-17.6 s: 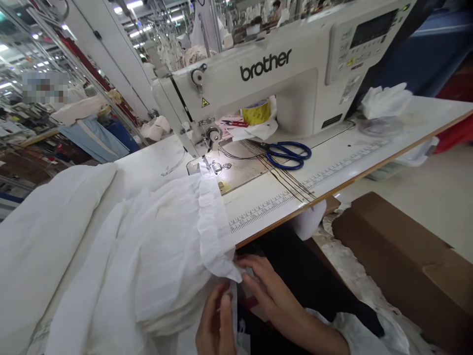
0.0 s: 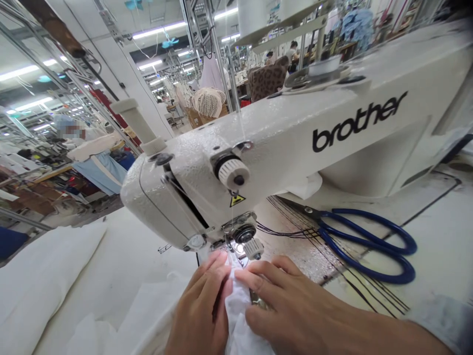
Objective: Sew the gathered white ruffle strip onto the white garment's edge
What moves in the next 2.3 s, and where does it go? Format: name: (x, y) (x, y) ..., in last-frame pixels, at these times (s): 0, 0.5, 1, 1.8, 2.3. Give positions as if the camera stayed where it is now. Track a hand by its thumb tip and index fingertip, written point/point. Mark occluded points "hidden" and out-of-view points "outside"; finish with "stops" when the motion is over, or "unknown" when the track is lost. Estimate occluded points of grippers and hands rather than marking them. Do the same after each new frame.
white garment with ruffled edge: (181, 311) (183, 313) (183, 315) (180, 321) (175, 328)
left hand: (223, 284)/(231, 268) (221, 290)/(235, 272) (216, 294)/(234, 277) (220, 287)/(236, 268) (221, 290)/(236, 272)
right hand: (260, 313)/(260, 322) (272, 302)/(266, 325) (265, 301)/(261, 316) (261, 312)/(264, 328) (269, 335)/(275, 348)

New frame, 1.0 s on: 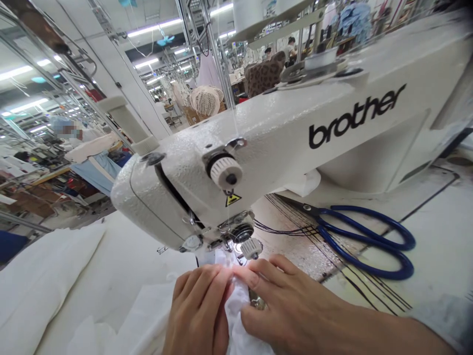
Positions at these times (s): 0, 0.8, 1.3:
white garment with ruffled edge: (181, 316) (178, 322) (173, 329)
right hand: (263, 300)/(259, 315) (260, 310)/(263, 326) (268, 333)/(274, 346)

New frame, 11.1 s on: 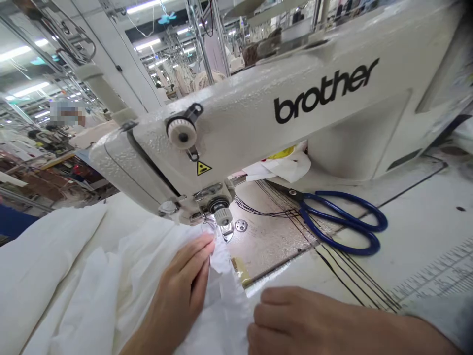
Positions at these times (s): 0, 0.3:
left hand: (205, 260)/(216, 245) (203, 247)/(212, 233)

